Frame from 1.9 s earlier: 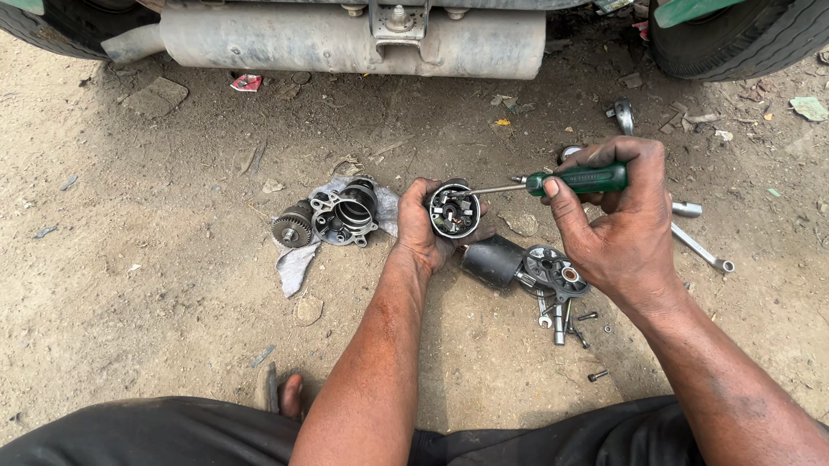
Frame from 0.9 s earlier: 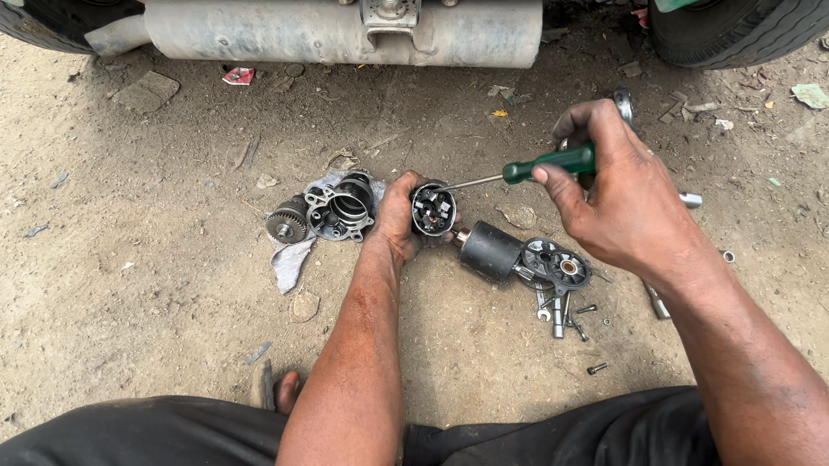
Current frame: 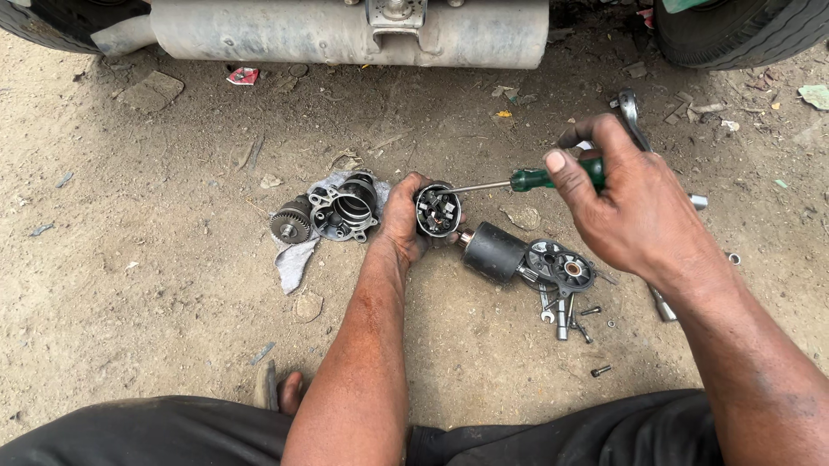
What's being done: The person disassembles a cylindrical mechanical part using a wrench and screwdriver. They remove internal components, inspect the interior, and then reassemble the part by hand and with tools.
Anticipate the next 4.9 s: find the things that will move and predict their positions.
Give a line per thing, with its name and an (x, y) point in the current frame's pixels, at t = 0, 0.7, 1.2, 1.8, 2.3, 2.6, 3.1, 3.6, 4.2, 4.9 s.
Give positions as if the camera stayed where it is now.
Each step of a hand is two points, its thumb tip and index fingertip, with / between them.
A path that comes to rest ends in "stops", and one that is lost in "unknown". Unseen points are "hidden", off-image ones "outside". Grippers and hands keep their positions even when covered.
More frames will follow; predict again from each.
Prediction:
green-handled screwdriver: (523, 180) (529, 180) (535, 178) (537, 181) (545, 168) (549, 185) (534, 188) (533, 190) (531, 191) (515, 196)
left hand: (429, 183)/(447, 186) (428, 181)/(451, 186) (433, 182)/(452, 186) (432, 181)/(455, 186) (424, 177)/(454, 179) (411, 174)/(442, 173) (416, 172)/(445, 169) (416, 171)/(445, 169) (419, 172)/(447, 171) (420, 178)/(444, 177)
right hand: (562, 173)/(579, 143) (563, 178)/(586, 149) (556, 187)/(587, 134) (583, 173)/(603, 143) (574, 163)/(604, 136) (581, 160)/(610, 160) (560, 169)/(586, 162) (561, 170)/(589, 165) (558, 172)/(585, 164) (528, 213)/(551, 157)

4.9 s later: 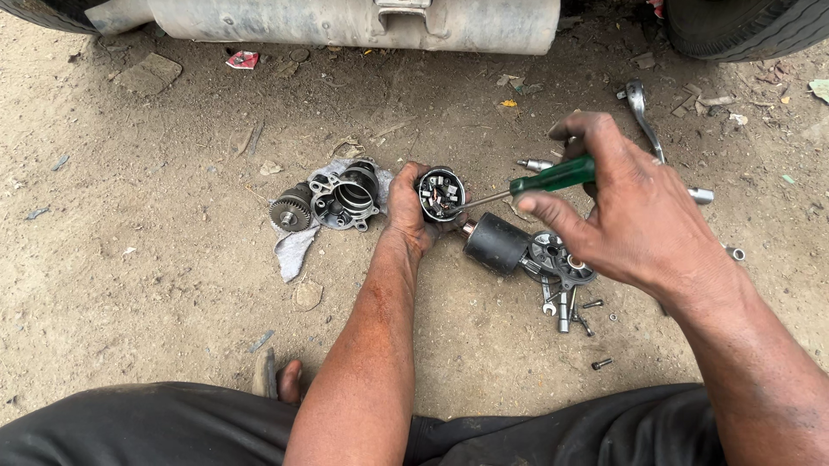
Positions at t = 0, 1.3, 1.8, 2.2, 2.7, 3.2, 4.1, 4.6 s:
round metal motor end cap: (440, 194) (442, 192) (486, 197) (475, 193) (492, 206) (506, 216) (503, 211) (506, 202)
green-handled screwdriver: (523, 186) (611, 285) stops
ring-shaped brush holder plate: (440, 195) (442, 194) (486, 199) (475, 194) (492, 207) (505, 219) (503, 212) (507, 205)
left hand: (423, 169)/(448, 169) (424, 164)/(454, 168) (474, 166)/(493, 171) (458, 160)/(486, 166) (479, 162)/(517, 185) (502, 164)/(533, 187) (490, 152)/(526, 188) (488, 148)/(525, 176)
right hand: (534, 205)/(559, 149) (620, 257)/(607, 239) (496, 224)/(500, 209) (571, 245)/(577, 231) (563, 243)/(567, 232) (518, 238)/(515, 216) (562, 266)/(569, 245) (538, 214)/(545, 189)

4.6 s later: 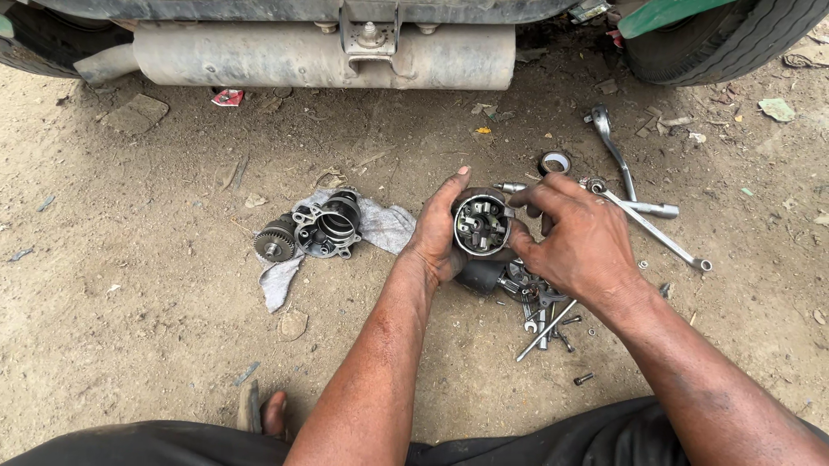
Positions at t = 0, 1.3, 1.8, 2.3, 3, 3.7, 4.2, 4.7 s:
round metal motor end cap: (482, 223) (483, 207) (527, 207) (559, 233) (465, 186) (452, 181) (447, 187) (410, 173)
ring-shaped brush holder plate: (482, 225) (506, 318) stops
left hand: (462, 172)/(499, 197) (455, 170)/(492, 180) (553, 203)/(547, 203) (590, 229)/(585, 212) (426, 144)/(478, 141) (419, 150)/(450, 148) (416, 159)/(439, 159) (387, 151)/(422, 150)
right hand: (511, 234)/(516, 209) (518, 258)/(539, 261) (552, 223)/(515, 222) (561, 212)/(521, 215) (547, 232)/(495, 230) (626, 272)/(628, 277) (617, 289)/(592, 292) (642, 225)/(640, 217)

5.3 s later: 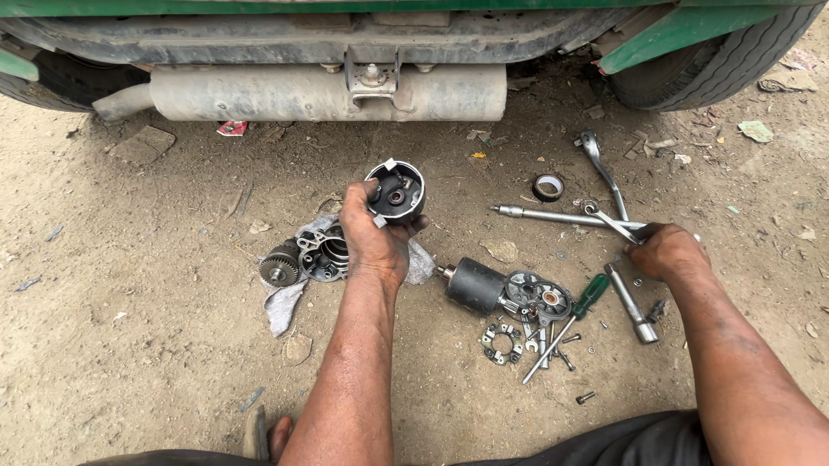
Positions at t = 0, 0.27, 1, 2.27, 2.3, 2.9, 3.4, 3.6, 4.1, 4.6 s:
round metal motor end cap: (394, 192) (420, 192) (494, 208) (441, 206) (444, 206) (453, 205) (449, 204) (446, 199) (476, 244) (493, 234)
long silver ring wrench: (631, 236) (650, 203) (547, 221) (576, 192) (585, 189) (524, 229) (516, 266) (514, 277) (578, 246) (633, 243)
left hand: (369, 186)/(389, 178) (398, 188)/(410, 173) (524, 241)/(485, 166) (419, 171)/(449, 178) (421, 171)/(450, 178) (428, 171)/(456, 171) (449, 173)/(458, 170) (464, 181)/(459, 171) (480, 200)/(493, 223) (498, 207)/(503, 204)
right hand: (634, 250)/(636, 241) (645, 221)/(653, 213) (539, 217)/(518, 226) (574, 223)/(562, 212) (584, 217)/(573, 205) (523, 249)/(508, 251) (523, 247)/(506, 279) (520, 251)/(506, 283) (571, 247)/(587, 259) (540, 220)/(526, 245)

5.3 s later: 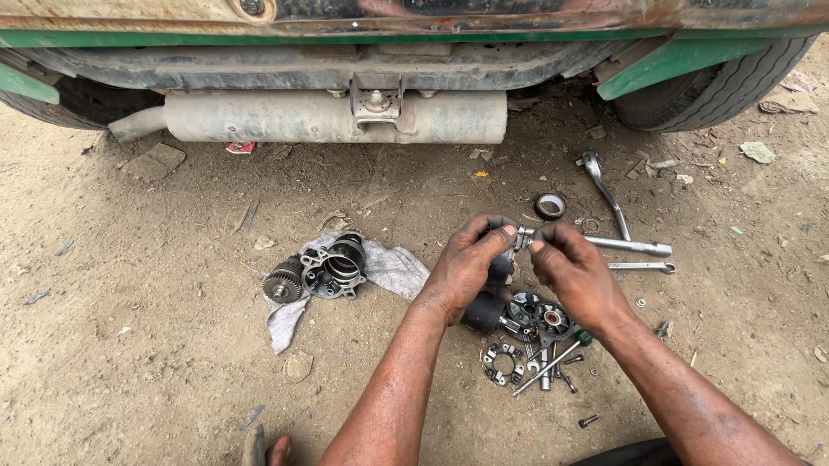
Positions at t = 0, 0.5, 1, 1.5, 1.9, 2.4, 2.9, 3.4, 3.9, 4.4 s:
round metal motor end cap: (503, 256) (501, 254) (529, 241) (521, 247) (529, 260) (499, 252) stops
left hand: (510, 230)/(513, 229) (508, 226)/(512, 226) (509, 239)/(512, 197) (516, 233)/(517, 218) (524, 238)/(527, 218) (499, 240)/(509, 228) (484, 239)/(494, 223) stops
right hand: (535, 243)/(530, 247) (535, 252)/(531, 234) (555, 236)/(540, 229) (548, 239)/(520, 236) (560, 228)/(532, 226) (535, 240)/(527, 237) (542, 258)/(541, 244) (535, 238)/(525, 247) (546, 245)/(538, 252) (545, 232)/(528, 241)

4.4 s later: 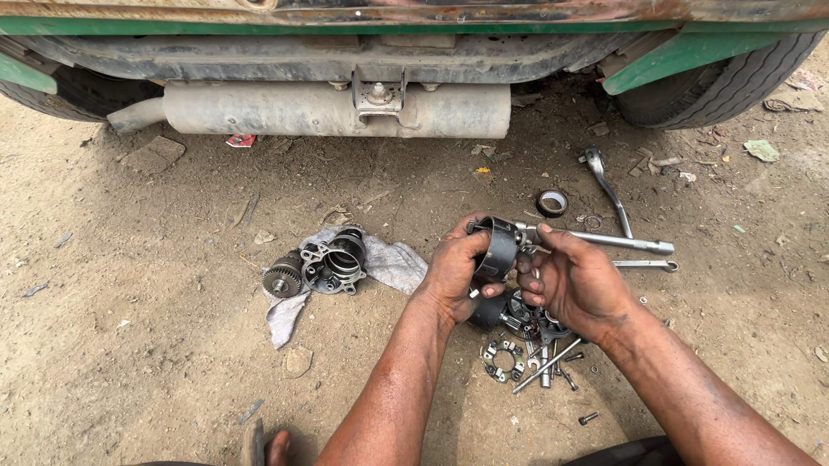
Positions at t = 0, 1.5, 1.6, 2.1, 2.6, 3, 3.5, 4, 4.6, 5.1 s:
round metal motor end cap: (497, 249) (541, 242) (537, 240) (536, 243) (531, 238) (535, 248) (527, 239) (526, 249) (531, 251) (534, 250)
left hand: (490, 238)/(500, 218) (550, 241)/(534, 211) (548, 237)/(534, 209) (545, 232)/(535, 212) (499, 234)/(517, 209) (518, 232)/(529, 219) (496, 230)/(513, 209) (503, 225)/(523, 215) (511, 228)/(525, 217) (509, 229)/(526, 221)
right hand: (547, 228)/(529, 237) (548, 234)/(536, 235) (550, 234)/(537, 232) (559, 228)/(546, 237) (562, 223)/(564, 226) (542, 245)/(542, 231) (530, 264)/(543, 247) (544, 259)/(551, 240) (541, 262)/(555, 250) (540, 267)/(554, 246)

